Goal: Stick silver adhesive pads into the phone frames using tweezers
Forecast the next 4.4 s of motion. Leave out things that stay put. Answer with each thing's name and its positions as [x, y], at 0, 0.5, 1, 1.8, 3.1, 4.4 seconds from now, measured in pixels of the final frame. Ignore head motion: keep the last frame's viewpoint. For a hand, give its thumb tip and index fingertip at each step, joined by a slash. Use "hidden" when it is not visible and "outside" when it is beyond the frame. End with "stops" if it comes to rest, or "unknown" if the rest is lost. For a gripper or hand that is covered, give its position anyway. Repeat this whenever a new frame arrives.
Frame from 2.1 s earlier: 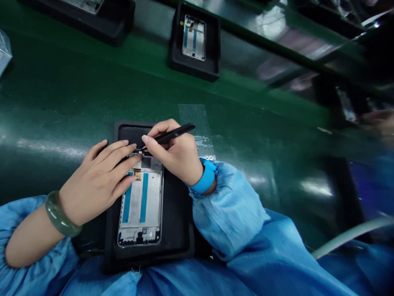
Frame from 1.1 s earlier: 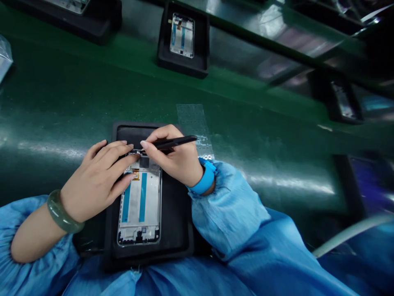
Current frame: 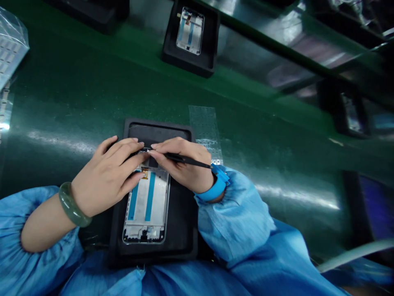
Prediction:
black tweezers: [179, 158] [175, 168] [178, 161] [179, 138] [184, 134] [295, 136]
black tray with phone frame: [155, 192] [155, 192] [155, 192] [155, 192] [163, 208] hidden
black tray with phone frame: [191, 35] [191, 35] [191, 35] [191, 35] [191, 35] [153, 12]
left hand: [141, 172]/[148, 156] [142, 172]/[148, 156] [142, 172]/[149, 156] [141, 172]/[149, 156] [137, 169]/[145, 158] [136, 60]/[137, 52]
right hand: [151, 156]/[155, 154] [152, 163]/[148, 162] [153, 159]/[152, 157] [154, 138]/[160, 140] [178, 135]/[177, 124] [304, 123]/[276, 123]

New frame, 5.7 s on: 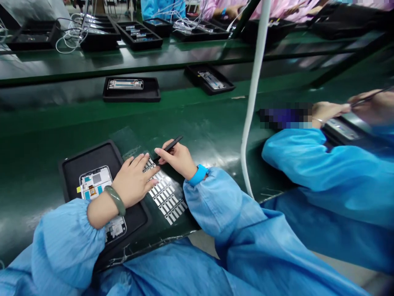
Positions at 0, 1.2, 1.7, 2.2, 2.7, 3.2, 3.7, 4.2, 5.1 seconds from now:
black tweezers: [168, 148] [170, 154] [172, 154] [171, 158] [175, 154] [177, 148] [177, 151] [176, 154] [202, 144]
clear sheet of silver adhesive pads: [163, 191] [157, 185] [157, 186] [162, 187] [162, 186] [165, 182] [164, 183] [163, 186] [178, 190]
left hand: [157, 180]/[159, 167] [152, 163]/[152, 168] [152, 161]/[151, 170] [149, 159]/[149, 170] [146, 155]/[150, 167] [148, 163]/[149, 162] [145, 160]/[145, 174] [146, 159]/[151, 167] [162, 196]/[161, 165]
right hand: [156, 149]/[163, 150] [155, 156]/[159, 164] [153, 160]/[157, 165] [156, 162]/[157, 164] [158, 160]/[160, 162] [160, 154]/[165, 158] [159, 157]/[164, 161] [159, 162]/[163, 164] [189, 152]/[178, 145]

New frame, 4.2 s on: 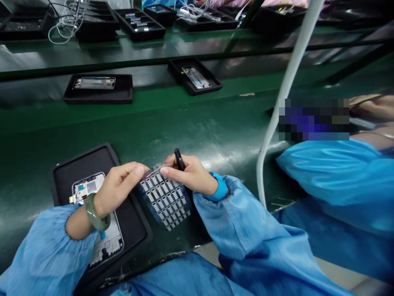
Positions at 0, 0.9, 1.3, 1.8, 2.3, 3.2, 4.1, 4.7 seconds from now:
black tweezers: [180, 161] [212, 153] [194, 147] [182, 151] [180, 151] [102, 160] [99, 164] [100, 165]
clear sheet of silver adhesive pads: [164, 197] [180, 199] [159, 155] stops
small silver adhesive pad: hidden hidden hidden hidden [155, 165] [78, 177] [80, 185] [81, 184]
left hand: [146, 168]/[151, 175] [163, 207]/[162, 171] [161, 190]/[162, 169] [168, 200]/[169, 180] [160, 184]/[160, 173] [87, 207]/[87, 193] [88, 211]/[85, 194] [87, 210]/[88, 190]
right hand: [160, 171]/[164, 171] [196, 162]/[182, 152] [180, 145]/[182, 148] [170, 149]/[175, 150] [170, 145]/[171, 147] [85, 167]/[96, 159] [80, 177]/[92, 170] [81, 177]/[92, 170]

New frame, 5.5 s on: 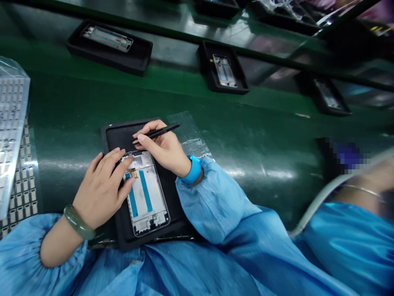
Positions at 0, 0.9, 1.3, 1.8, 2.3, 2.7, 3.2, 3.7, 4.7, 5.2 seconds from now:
black tweezers: [156, 134] [151, 140] [150, 140] [148, 143] [151, 140] [150, 141] [148, 143] [148, 142] [149, 146] [145, 141]
right hand: [138, 136]/[143, 134] [137, 145]/[138, 143] [136, 144]/[138, 142] [136, 147]/[136, 145] [135, 145]/[138, 143] [134, 146]/[137, 144] [133, 147]/[135, 145] [133, 146]/[135, 144] [136, 148]/[135, 148] [133, 145]/[133, 144]

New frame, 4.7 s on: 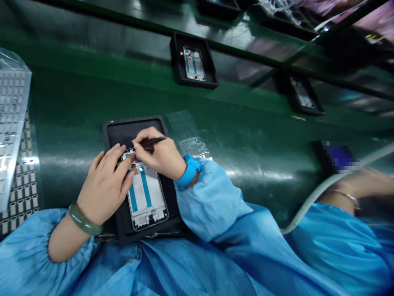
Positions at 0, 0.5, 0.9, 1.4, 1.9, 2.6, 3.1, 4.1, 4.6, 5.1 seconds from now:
black tweezers: [150, 143] [146, 138] [164, 131] [249, 139] [234, 146] [228, 149] [230, 148] [255, 141] [258, 143] [211, 148]
black tray with phone frame: [143, 179] [143, 179] [143, 179] [133, 164] [96, 45] [70, 37] stops
black tray with phone frame: [194, 62] [194, 62] [194, 62] [194, 62] [194, 62] [194, 62] [194, 62] [171, 93] [161, 105] [151, 185]
small silver adhesive pad: hidden hidden hidden hidden hidden hidden hidden [227, 136] [232, 137] [171, 156]
left hand: [132, 173]/[134, 156] [129, 171]/[132, 156] [126, 168]/[129, 154] [171, 155]/[158, 148] [123, 70]/[113, 71] [199, 184]/[205, 170] [202, 184]/[207, 170] unknown
right hand: [137, 145]/[136, 145] [134, 141]/[134, 141] [147, 133]/[148, 131] [236, 134]/[235, 134] [222, 144]/[221, 144] [216, 147]/[217, 147] [218, 148]/[219, 147] [251, 137]/[243, 136] [258, 139]/[252, 137] [198, 149]/[198, 146]

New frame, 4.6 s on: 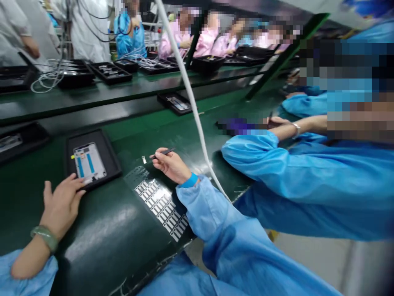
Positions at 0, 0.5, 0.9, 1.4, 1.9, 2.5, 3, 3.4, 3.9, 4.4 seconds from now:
black tweezers: [160, 155] [114, 182] [85, 204] [87, 189] [88, 191] [89, 192] [87, 190] [85, 196] stops
black tray with phone frame: [92, 161] [104, 240] [95, 242] stops
small silver adhesive pad: [144, 160] [89, 206] [57, 237] [66, 214] [70, 218] [71, 217] hidden hidden hidden hidden
left hand: [82, 192]/[84, 186] outside [68, 238]/[73, 242] [70, 235]/[68, 223] [75, 238]/[73, 228] [75, 238]/[79, 222] [76, 237]/[79, 218] [76, 236]/[78, 218] unknown
right hand: [156, 154]/[157, 152] [102, 190]/[110, 185] [69, 219]/[79, 211] [69, 204]/[80, 197] [73, 208]/[81, 201] [76, 207]/[81, 203] [71, 203]/[77, 196] [73, 207]/[75, 203] [75, 207]/[75, 204] [71, 209]/[73, 205]

